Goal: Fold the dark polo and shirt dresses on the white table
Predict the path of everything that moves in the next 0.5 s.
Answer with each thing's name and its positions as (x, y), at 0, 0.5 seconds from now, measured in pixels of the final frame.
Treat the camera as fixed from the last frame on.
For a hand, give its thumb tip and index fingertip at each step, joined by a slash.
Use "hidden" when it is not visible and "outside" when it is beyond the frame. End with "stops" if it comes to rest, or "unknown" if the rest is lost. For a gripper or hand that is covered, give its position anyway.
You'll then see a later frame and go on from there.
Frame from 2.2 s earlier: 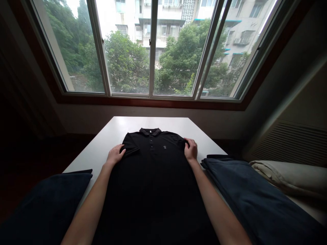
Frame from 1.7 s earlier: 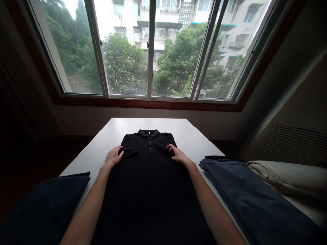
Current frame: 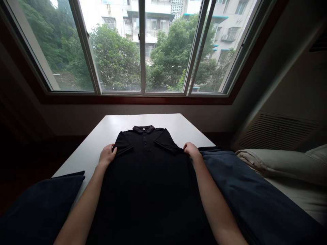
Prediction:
black polo dress: (147, 185) (146, 197)
left hand: (116, 147)/(115, 145) (106, 168)/(102, 159)
right hand: (186, 153)/(183, 150) (189, 168)/(187, 155)

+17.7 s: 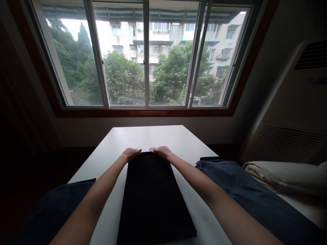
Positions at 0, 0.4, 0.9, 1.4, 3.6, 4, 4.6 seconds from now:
black polo dress: (153, 197) (153, 198) (153, 198) (153, 192) (230, 132) (254, 147) (281, 204)
left hand: (140, 154)/(140, 154) (138, 155)/(136, 159) (133, 157)/(129, 159) (135, 163)/(130, 164) unknown
right hand: (155, 153)/(154, 153) (157, 153)/(157, 154) (162, 156)/(165, 158) (163, 161)/(166, 158) (272, 111)/(274, 107) (294, 141)/(297, 136) outside

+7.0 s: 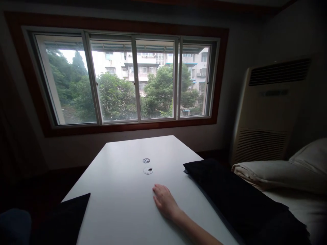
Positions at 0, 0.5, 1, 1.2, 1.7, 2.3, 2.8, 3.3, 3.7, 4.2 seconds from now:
navy shirt dress: hidden hidden (131, 240) (134, 242) (130, 244) (127, 242) (127, 240) (126, 240) (125, 237) (129, 209)
right hand: (156, 198)/(152, 190) (155, 197)/(152, 190) (157, 194)/(154, 185) (157, 192)/(154, 184) (154, 200)/(149, 191) (155, 197)/(149, 189) (157, 202)/(148, 196) (165, 242)/(149, 235) (152, 200)/(149, 202) (142, 167)/(146, 153)

